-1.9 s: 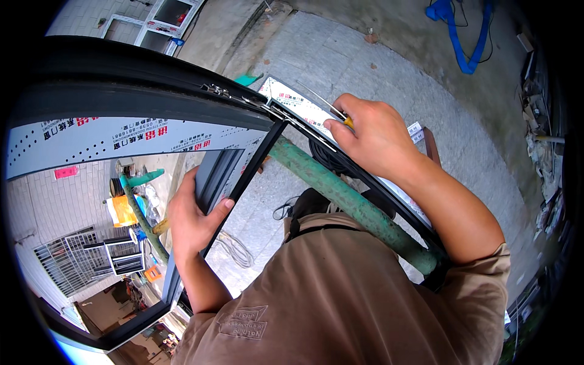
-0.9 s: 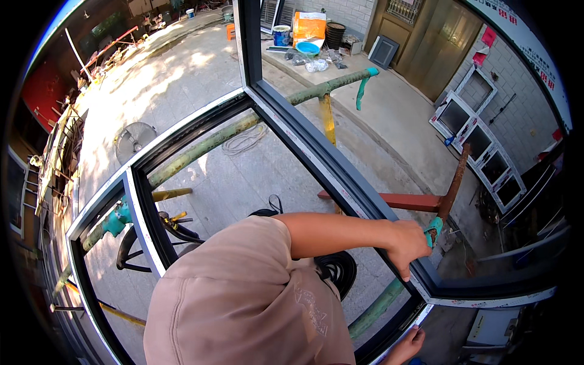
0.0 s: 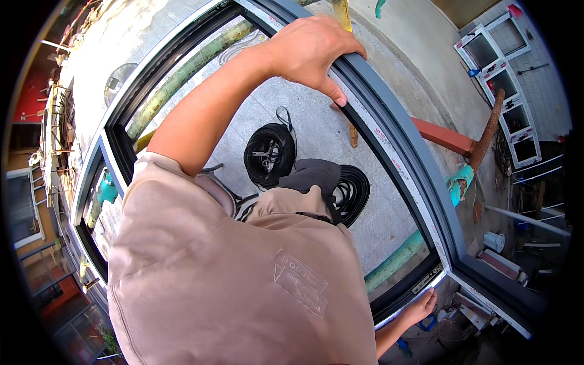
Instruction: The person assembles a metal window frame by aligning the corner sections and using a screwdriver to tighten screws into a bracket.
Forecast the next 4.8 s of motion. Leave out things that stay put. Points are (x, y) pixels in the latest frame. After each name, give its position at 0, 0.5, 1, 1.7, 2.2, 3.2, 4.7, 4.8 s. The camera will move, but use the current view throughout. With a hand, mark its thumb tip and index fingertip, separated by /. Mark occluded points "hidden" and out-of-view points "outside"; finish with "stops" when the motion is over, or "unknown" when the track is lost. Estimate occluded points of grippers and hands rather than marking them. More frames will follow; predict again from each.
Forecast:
gray metal window sash: (388, 114) (376, 95) (350, 50) outside outside outside outside outside
left hand: (336, 97)/(362, 54) (339, 99)/(361, 57) (344, 112)/(375, 77) (303, 40)/(316, 27) (306, 42)/(321, 27) stops
right hand: (434, 290)/(427, 291) (437, 281)/(431, 279) (440, 293)/(438, 294) unknown

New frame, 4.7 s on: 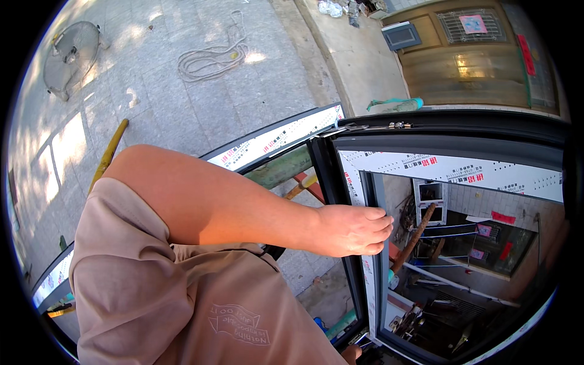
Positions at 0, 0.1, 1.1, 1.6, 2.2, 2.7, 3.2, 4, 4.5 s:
gray metal window sash: (415, 210) (413, 208) (412, 210) (412, 210) (412, 211) (415, 217) (407, 304) (397, 321) (402, 311)
left hand: (360, 245)/(382, 236) (361, 246)/(382, 237) (361, 247)/(382, 237) (361, 247)/(382, 237) (361, 247)/(383, 237) (360, 246)/(383, 238) (330, 225)/(369, 227) (360, 292)/(386, 285) (361, 292)/(384, 282)

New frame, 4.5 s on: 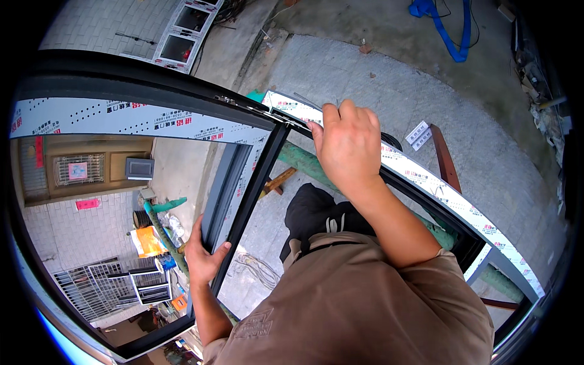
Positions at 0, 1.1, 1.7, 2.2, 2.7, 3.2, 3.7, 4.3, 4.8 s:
yellow T-handle screwdriver: (312, 104) (306, 106) (300, 102) (298, 102) (297, 99) (295, 97) (292, 92) hidden hidden
gray metal window sash: (182, 178) (185, 153) (183, 158) (176, 158) (186, 142) stops
left hand: (227, 245)/(203, 215) (239, 171)/(237, 161) (238, 171)/(241, 165) (232, 171)/(234, 159) (251, 93)/(274, 84) (260, 86)/(275, 87) (257, 84)/(274, 84) (251, 77)/(268, 75) (257, 80)/(274, 79)
right hand: (317, 125)/(329, 122) (309, 146)/(324, 111) (303, 141)/(317, 110) (300, 139)/(317, 112) (295, 134)/(313, 113) (291, 131)/(309, 105) (292, 120)/(306, 112) (291, 115)/(305, 110) (290, 115)/(306, 110)

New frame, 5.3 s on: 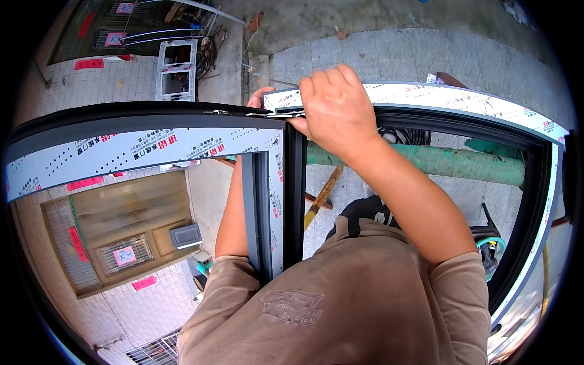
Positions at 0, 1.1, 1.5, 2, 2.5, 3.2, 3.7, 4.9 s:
yellow T-handle screwdriver: hidden (331, 51) (418, 81) (383, 162) (350, 152) (339, 143) (338, 143) (338, 185)
left hand: (251, 95)/(271, 86) (200, 194)/(180, 177) (319, 132)/(314, 77) (324, 113)/(311, 88) (316, 108)/(309, 90) (314, 108)/(312, 84) (315, 107)/(312, 89) (322, 134)/(322, 97)
right hand: (301, 119)/(314, 96) (354, 73)/(342, 55) (425, 103)/(406, 80) (381, 173)/(373, 151) (357, 164)/(342, 157) (340, 152)/(329, 149) (339, 152)/(330, 151) (332, 129)/(321, 141)

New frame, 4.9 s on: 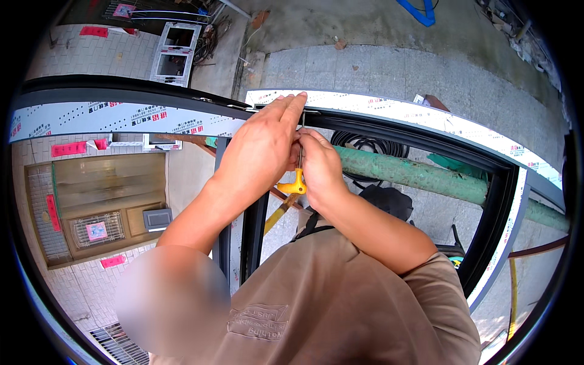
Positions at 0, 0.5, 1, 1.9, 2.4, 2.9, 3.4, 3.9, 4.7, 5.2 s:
yellow T-handle screwdriver: (297, 181) (305, 177) (317, 174) (318, 166) (320, 164) (319, 160) (317, 158) (311, 156) (304, 163) (317, 169)
left hand: (289, 134)/(292, 101) (314, 199)/(298, 178) (327, 195)/(310, 182) (329, 188)/(313, 173) (332, 184)/(315, 168) (332, 179)/(315, 163) (335, 174)/(312, 172) (327, 171)/(306, 165) (319, 172)/(295, 155) (317, 171)/(299, 153)
right hand: (301, 131)/(289, 140) (302, 129)/(292, 139) (295, 112)/(298, 85) (296, 110)/(309, 91) (298, 110)/(313, 86) (297, 104)/(320, 85) (297, 106)/(322, 88) (294, 106)/(320, 85) (294, 106)/(321, 86) (295, 110)/(321, 90)

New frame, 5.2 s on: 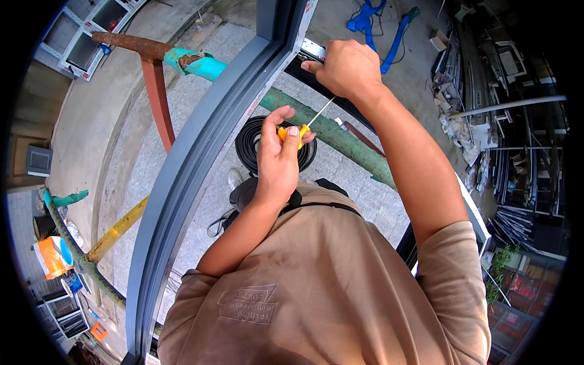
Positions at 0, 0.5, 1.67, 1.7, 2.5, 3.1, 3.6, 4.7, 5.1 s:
yellow T-handle screwdriver: (300, 130) (288, 150) (302, 117) (302, 117) (306, 101) (309, 101) (301, 112) (291, 124) (293, 124)
left hand: (301, 132)/(286, 108) (280, 153)/(274, 145) (304, 120)/(293, 116) (304, 120)/(294, 116) (299, 120)/(305, 113) (317, 113)/(302, 107) (301, 111)/(305, 115) (292, 107)/(308, 112) (291, 110)/(310, 117)
right hand: (306, 69)/(334, 69) (303, 72)/(331, 64) (310, 73)/(324, 57) (309, 73)/(324, 56) (309, 74)/(324, 56) (305, 73)/(315, 60) (308, 67)/(304, 61) (294, 74)/(308, 63) (329, 64)/(339, 76)

